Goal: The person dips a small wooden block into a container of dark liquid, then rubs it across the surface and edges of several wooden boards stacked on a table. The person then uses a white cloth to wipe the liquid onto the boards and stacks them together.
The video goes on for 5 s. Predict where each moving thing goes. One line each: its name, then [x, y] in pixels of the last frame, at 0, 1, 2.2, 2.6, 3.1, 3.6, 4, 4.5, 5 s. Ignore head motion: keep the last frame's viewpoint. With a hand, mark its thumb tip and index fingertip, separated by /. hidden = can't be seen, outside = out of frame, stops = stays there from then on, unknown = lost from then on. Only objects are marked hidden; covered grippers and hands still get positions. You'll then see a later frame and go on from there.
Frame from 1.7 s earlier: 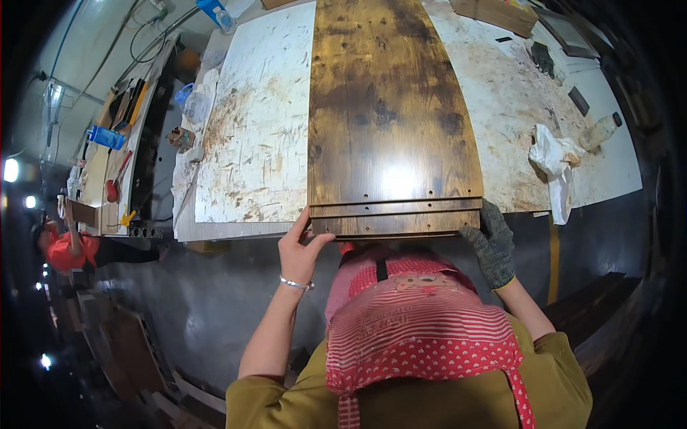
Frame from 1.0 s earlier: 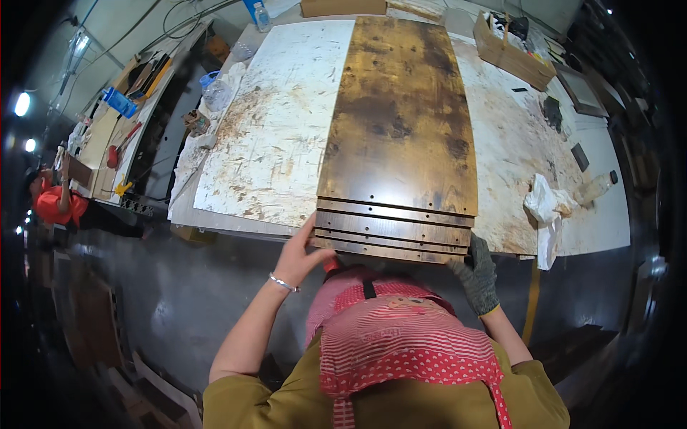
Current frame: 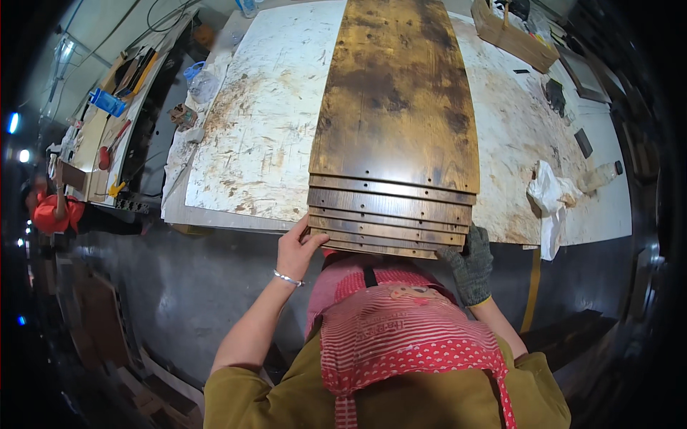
stack of brown wooden boards: [395, 107] [397, 108] [395, 95] [395, 92] [398, 66] stops
small wooden block: [193, 136] [193, 136] [193, 136] [193, 136] [193, 136] [200, 141] [208, 117] [176, 110] [190, 105]
left hand: [325, 237]/[315, 212] [330, 247]/[316, 218] [330, 237]/[316, 213] [331, 245]/[318, 206] [269, 212]/[269, 202] [175, 118]/[175, 112] [181, 112]/[180, 112] [175, 100]/[178, 100] [169, 109]/[172, 109]
right hand: [439, 249]/[463, 217] [444, 255]/[460, 226] [441, 251]/[460, 219] [445, 248]/[461, 217] [319, 207]/[325, 178] [203, 148]/[207, 140] [210, 122]/[219, 114] [186, 105]/[179, 99] [193, 106]/[193, 98]

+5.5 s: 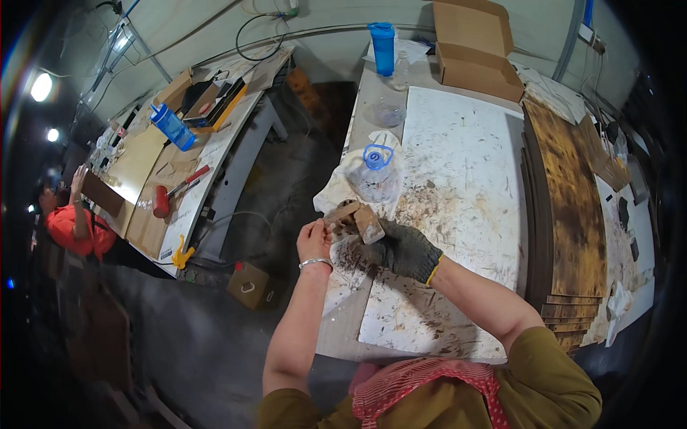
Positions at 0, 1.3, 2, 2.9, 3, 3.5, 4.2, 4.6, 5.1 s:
small wooden block: [368, 225] [353, 195] [376, 211] [567, 378] [565, 376] [540, 370] [552, 361] [573, 367] [577, 356]
left hand: [319, 219]/[320, 221] [332, 212]/[328, 214] [330, 206]/[326, 207] [552, 244]/[559, 230] [552, 245]/[558, 233] stops
right hand: [383, 218]/[363, 225] [357, 216]/[362, 193] [388, 227]/[382, 212] [560, 382]/[570, 377] [559, 380]/[569, 374] [532, 376]/[537, 368] [545, 363]/[552, 357] [563, 373]/[573, 363] [570, 361]/[581, 353]

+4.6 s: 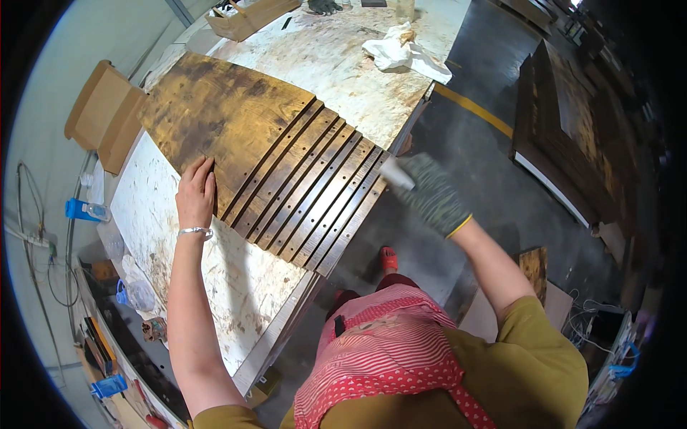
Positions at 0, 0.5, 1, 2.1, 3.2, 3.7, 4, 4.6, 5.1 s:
small wooden block: [395, 174] [400, 149] [394, 154] [356, 180] [273, 285] [288, 232] [338, 161] [350, 135] [249, 259]
right hand: [397, 190]/[395, 166] [404, 161]/[406, 138] [395, 170]/[400, 147] [368, 192]/[358, 180] [288, 293]/[279, 277] [307, 242]/[292, 219] [362, 170]/[342, 151] [358, 146]/[354, 125] [264, 275]/[251, 247]

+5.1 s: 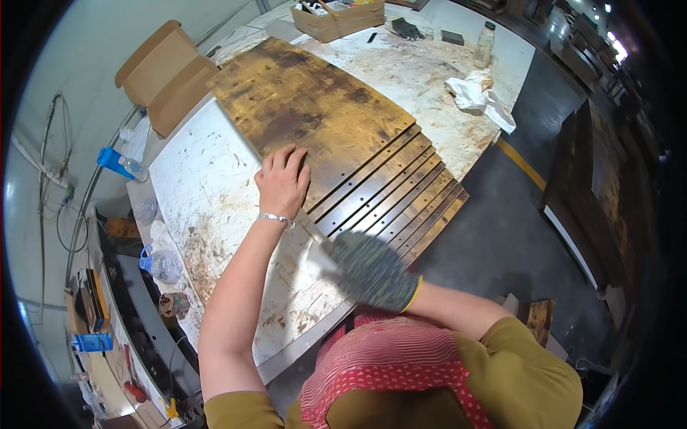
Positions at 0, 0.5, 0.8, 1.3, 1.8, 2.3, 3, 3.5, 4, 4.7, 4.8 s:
small wooden block: [322, 257] [337, 225] [445, 132] [399, 152] [322, 220] [376, 147] [301, 260] [329, 221] [299, 297] [242, 281] [217, 286]
left hand: [305, 170]/[302, 152] [301, 159]/[299, 139] [295, 162]/[293, 140] [298, 161]/[296, 139] [304, 156]/[301, 135] [296, 164]/[294, 143] [306, 158]/[302, 136] unknown
right hand: [334, 275]/[327, 246] [356, 238]/[347, 217] [447, 143]/[453, 123] [412, 160]/[405, 139] [327, 219]/[321, 189] [385, 158]/[386, 151] [317, 271]/[308, 255] [324, 252]/[331, 220] [309, 301]/[310, 289] [262, 306]/[251, 283] [252, 310]/[241, 290]

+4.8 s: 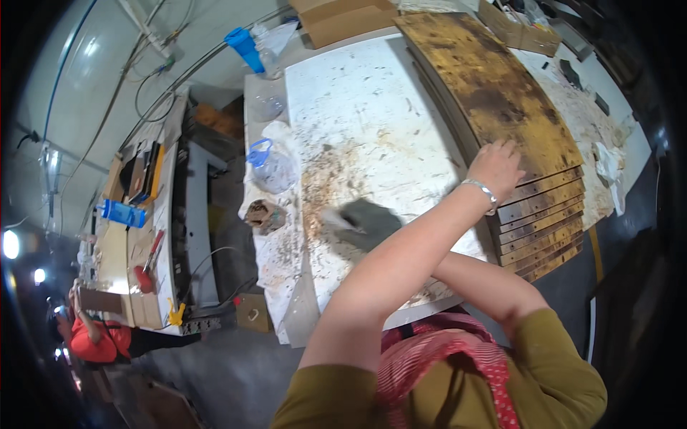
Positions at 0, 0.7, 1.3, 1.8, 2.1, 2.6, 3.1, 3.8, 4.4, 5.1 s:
white wiping cloth: [609, 168] [611, 162] [573, 134] [606, 166] [536, 152] [482, 178] [555, 187] [496, 233] [576, 217] [529, 244]
left hand: [521, 175]/[514, 157] [481, 124]/[477, 101] [470, 126]/[469, 105] [483, 123]/[481, 103] [477, 122]/[475, 101] [478, 119]/[475, 100] [485, 118]/[483, 99] [475, 116]/[473, 97] [480, 116]/[477, 97] [483, 114]/[480, 95]
right hand: [365, 261]/[359, 235] [595, 171]/[604, 157] [558, 157]/[562, 131] [605, 174]/[604, 160] [529, 192]/[523, 173] [471, 225]/[466, 210] [528, 219]/[530, 201] [482, 276]/[479, 255] [556, 234]/[561, 218] [499, 277]/[497, 264]

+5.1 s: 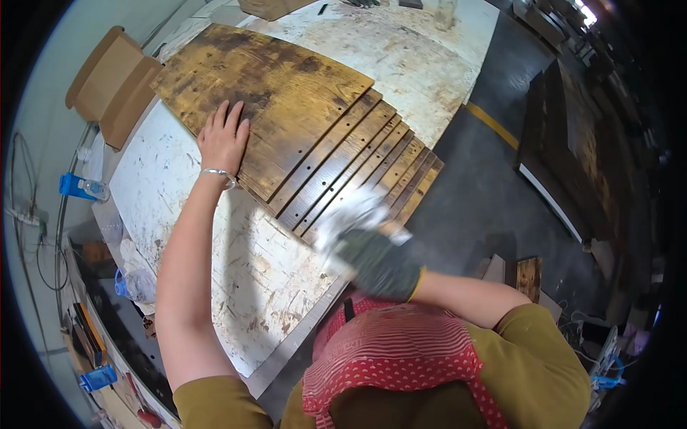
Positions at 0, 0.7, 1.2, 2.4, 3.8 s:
white wiping cloth: [352, 220] [345, 228] [416, 164] [382, 223] [379, 249]
right hand: [347, 266]/[337, 255] [357, 269]/[341, 249] [409, 198]/[403, 178] [387, 258]/[371, 243] [378, 285]/[369, 276]

